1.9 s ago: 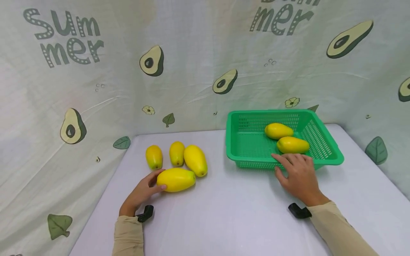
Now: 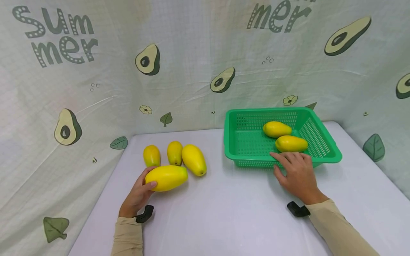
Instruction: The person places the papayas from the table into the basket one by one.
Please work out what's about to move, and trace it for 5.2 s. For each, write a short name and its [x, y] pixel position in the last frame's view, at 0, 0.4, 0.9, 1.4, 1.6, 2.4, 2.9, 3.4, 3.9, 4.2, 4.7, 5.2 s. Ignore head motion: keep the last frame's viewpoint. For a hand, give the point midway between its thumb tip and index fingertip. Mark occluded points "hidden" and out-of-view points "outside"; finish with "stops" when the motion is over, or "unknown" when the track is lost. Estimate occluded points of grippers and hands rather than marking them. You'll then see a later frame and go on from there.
large yellow papaya: [167, 178] [169, 173] [173, 157] [182, 148] [186, 147] [201, 134] [213, 130] [226, 125] [233, 119] [238, 115] [241, 113] [247, 111]
left hand: [158, 176] [160, 171] [167, 156] [175, 148] [180, 146] [193, 133] [205, 126] [218, 120] [226, 113] [231, 109] [235, 106] [242, 104]

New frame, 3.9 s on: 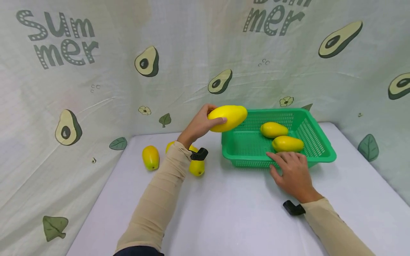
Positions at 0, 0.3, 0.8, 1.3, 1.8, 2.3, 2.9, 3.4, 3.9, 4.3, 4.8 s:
large yellow papaya: [227, 118] [232, 114] [235, 112] [242, 110] [249, 114] [252, 114] [266, 142] stops
left hand: [223, 114] [228, 109] [232, 106] [239, 105] [246, 108] [250, 108] [244, 114] [225, 133] [211, 146] [202, 151] [195, 157]

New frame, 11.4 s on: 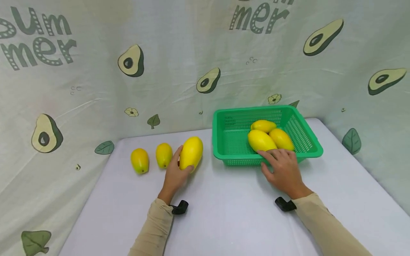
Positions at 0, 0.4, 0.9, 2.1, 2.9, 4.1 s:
large yellow papaya: [191, 154] [188, 146] [188, 138] [211, 125] [221, 123] [237, 120]
left hand: [187, 156] [184, 148] [185, 138] [208, 123] [218, 121] [233, 118]

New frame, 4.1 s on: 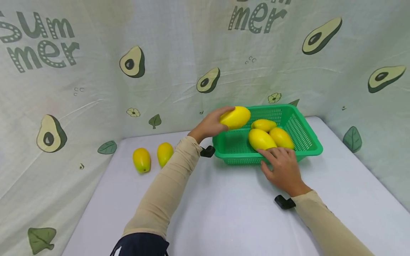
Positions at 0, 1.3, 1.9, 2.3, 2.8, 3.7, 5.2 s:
large yellow papaya: [234, 118] [233, 133] stops
small yellow-orange papaya: [142, 161] [142, 161] [142, 161] [142, 161] [142, 161] hidden [132, 158]
left hand: [233, 118] [217, 124] [203, 133] [187, 141] [169, 146] [152, 149] [137, 158]

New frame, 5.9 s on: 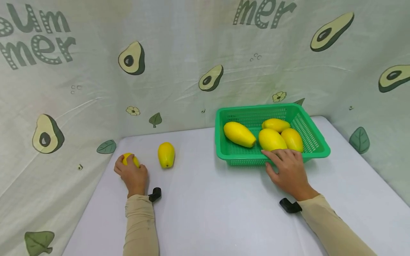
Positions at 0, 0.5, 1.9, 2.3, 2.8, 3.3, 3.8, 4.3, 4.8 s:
small yellow-orange papaya: [131, 162] [133, 158] [145, 152] [148, 151] [152, 149] [159, 140] [173, 132] [186, 127] [196, 124]
left hand: [134, 161] [132, 157] [137, 149] [138, 148] [143, 146] [152, 135] [168, 126] [183, 121] [194, 118]

